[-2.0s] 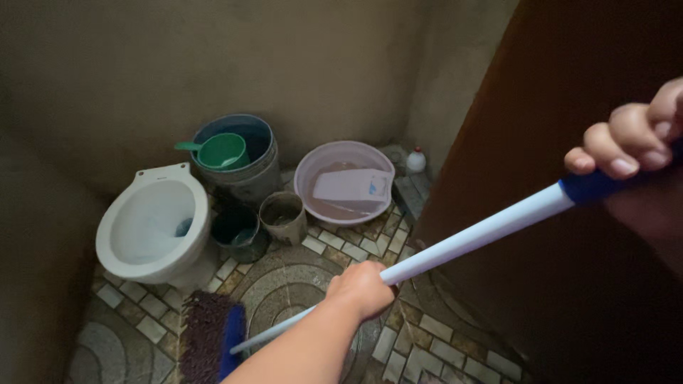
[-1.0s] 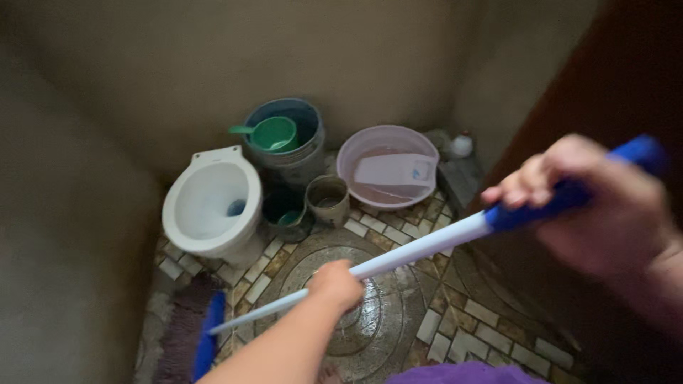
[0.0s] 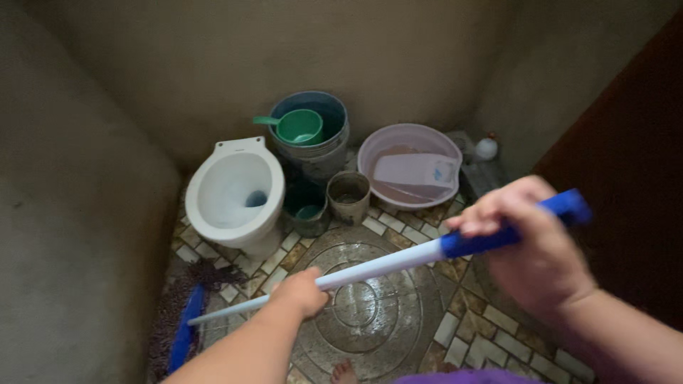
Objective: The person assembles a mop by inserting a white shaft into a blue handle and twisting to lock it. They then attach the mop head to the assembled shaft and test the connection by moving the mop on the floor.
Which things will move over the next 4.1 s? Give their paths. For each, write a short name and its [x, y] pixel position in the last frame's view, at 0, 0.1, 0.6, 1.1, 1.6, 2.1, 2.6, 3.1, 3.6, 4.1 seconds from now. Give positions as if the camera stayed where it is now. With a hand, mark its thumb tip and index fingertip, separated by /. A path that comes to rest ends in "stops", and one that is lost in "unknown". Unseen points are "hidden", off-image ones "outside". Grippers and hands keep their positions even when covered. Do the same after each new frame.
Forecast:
mop with white shaft and blue handle: [344, 276] [332, 278] [447, 269] [494, 271] [319, 276] [398, 262] [424, 261] [328, 280] [457, 244] [475, 256]
left hand: [328, 293]/[321, 284] [311, 293]/[304, 283] [419, 283]/[414, 272] [460, 289]/[466, 278] [303, 289]/[302, 274] [378, 279]/[375, 270] [407, 281]/[404, 280] [318, 300]/[319, 295] [434, 262]/[430, 259] [447, 279]/[444, 278]
right hand: [507, 193]/[509, 211] [472, 201]/[473, 213] outside outside [454, 225]/[450, 230] [634, 132]/[626, 154] outside/[672, 121] [475, 155]/[469, 179] outside outside

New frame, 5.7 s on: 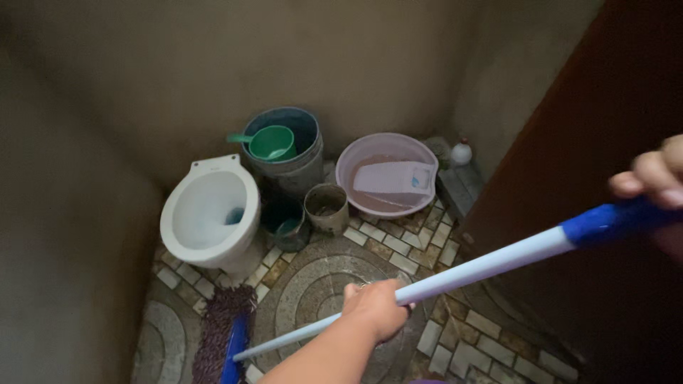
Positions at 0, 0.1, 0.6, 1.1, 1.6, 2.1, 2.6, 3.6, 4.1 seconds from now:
mop with white shaft and blue handle: [418, 290] [390, 294] [306, 296] [447, 275] [382, 280] [287, 281] [383, 263] [307, 297] [450, 266]
left hand: [410, 309]/[401, 305] [384, 313]/[374, 307] [296, 318]/[291, 307] [433, 293]/[421, 288] [374, 300]/[368, 292] [292, 297]/[281, 290] [376, 281]/[363, 269] [297, 317]/[295, 309] [441, 285]/[430, 277]
right hand: outside [658, 178]/[654, 210] [457, 184]/[455, 208] outside [638, 134]/[625, 171] [414, 154]/[410, 174] [592, 86]/[582, 109] [459, 176]/[454, 193] outside

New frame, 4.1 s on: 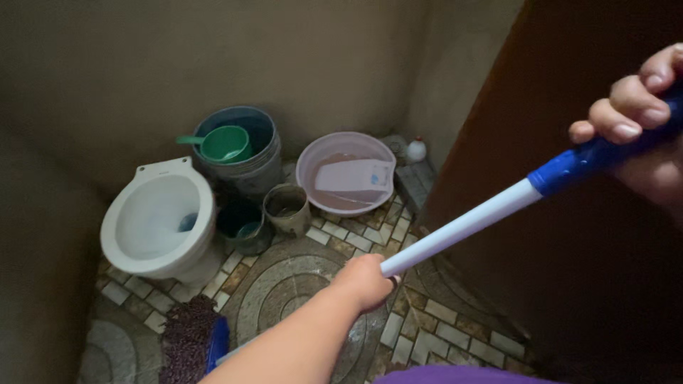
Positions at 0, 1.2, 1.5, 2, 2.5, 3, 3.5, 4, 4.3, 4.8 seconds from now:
mop with white shaft and blue handle: [401, 260] [315, 290] [399, 262] [319, 284] [240, 299] [380, 276] [324, 292] [245, 315] [333, 285] [402, 285]
left hand: [396, 279]/[386, 272] [302, 309]/[303, 299] [393, 280]/[380, 277] [310, 308]/[312, 300] [243, 318]/[241, 312] [374, 294]/[366, 293] [317, 311]/[317, 305] [248, 331]/[245, 324] [322, 302]/[319, 294] [389, 305]/[379, 299]
right hand: [682, 66]/[667, 109] [509, 159]/[498, 176] [669, 75]/[663, 120] [536, 145]/[522, 180] [373, 175]/[363, 193] [641, 100]/[632, 141] [562, 156]/[544, 194] [388, 205]/[377, 222] [552, 139]/[540, 165] outside/[679, 163]

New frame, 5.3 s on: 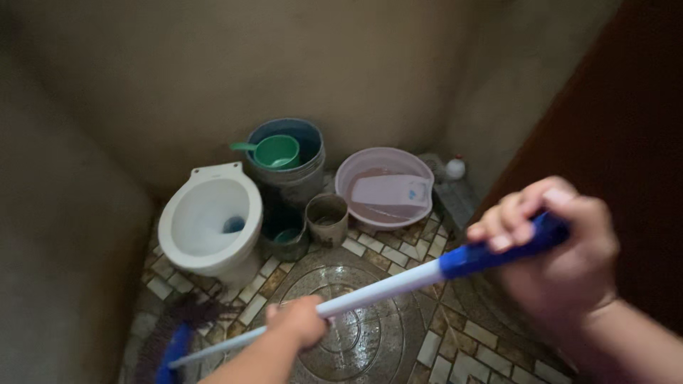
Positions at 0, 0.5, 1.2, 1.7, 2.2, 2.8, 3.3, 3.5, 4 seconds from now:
mop with white shaft and blue handle: [341, 303] [366, 297] [415, 289] [307, 296] [383, 279] [401, 272] [311, 301] [341, 293] [464, 274]
left hand: [329, 322]/[324, 316] [347, 319]/[339, 309] [392, 312]/[390, 302] [293, 318]/[286, 310] [365, 303]/[353, 292] [380, 293]/[375, 286] [297, 318]/[292, 312] [323, 315]/[315, 307] [448, 296]/[435, 292]
right hand: [556, 198]/[534, 218] [583, 182]/[569, 199] outside/[656, 187] [462, 191]/[447, 206] [596, 146]/[579, 165] [674, 97]/[640, 131] [484, 188]/[465, 215] [531, 172]/[516, 200] outside

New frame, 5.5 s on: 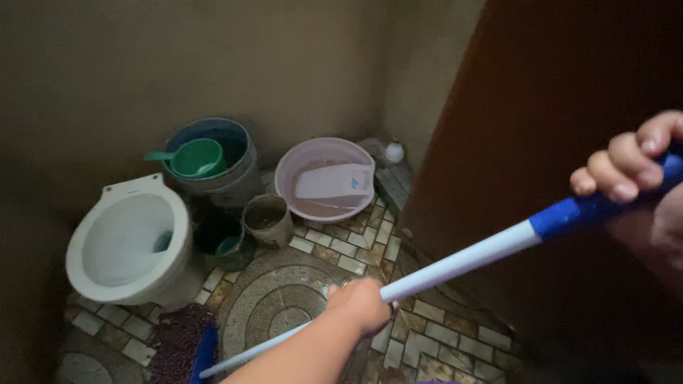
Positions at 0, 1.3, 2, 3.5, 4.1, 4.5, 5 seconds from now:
mop with white shaft and blue handle: [403, 287] [372, 288] [309, 304] [355, 297] [261, 323] [393, 284] [409, 291]
left hand: [392, 307]/[382, 302] [369, 303]/[360, 300] [306, 322]/[305, 315] [349, 314]/[347, 308] [266, 340]/[256, 331] [386, 303]/[378, 299] [391, 315]/[388, 307]
right hand: [678, 139]/[660, 173] [612, 139]/[599, 165] [514, 173]/[499, 197] [621, 156]/[594, 187] [413, 218]/[391, 229] [660, 111]/[647, 154] outside

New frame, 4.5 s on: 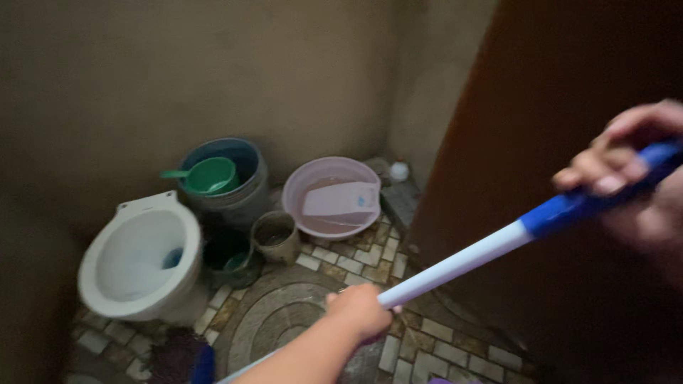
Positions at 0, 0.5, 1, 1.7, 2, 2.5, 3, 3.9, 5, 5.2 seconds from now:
mop with white shaft and blue handle: [401, 292] [417, 299] [254, 344] [429, 294] [430, 287] [304, 321] [286, 323] [389, 299] [386, 316] [457, 303]
left hand: [394, 313]/[386, 309] [399, 325]/[396, 317] [256, 361]/[249, 352] [428, 316]/[416, 306] [421, 308]/[415, 304] [299, 342]/[299, 331] [280, 339]/[272, 331] [385, 320]/[376, 312] [374, 333]/[378, 330] [452, 325]/[438, 319]
right hand: [643, 126]/[633, 164] outside [401, 239]/[372, 257] outside outside [473, 204]/[457, 200] [426, 213]/[410, 210] [607, 156]/[595, 156] [600, 189]/[580, 187] outside

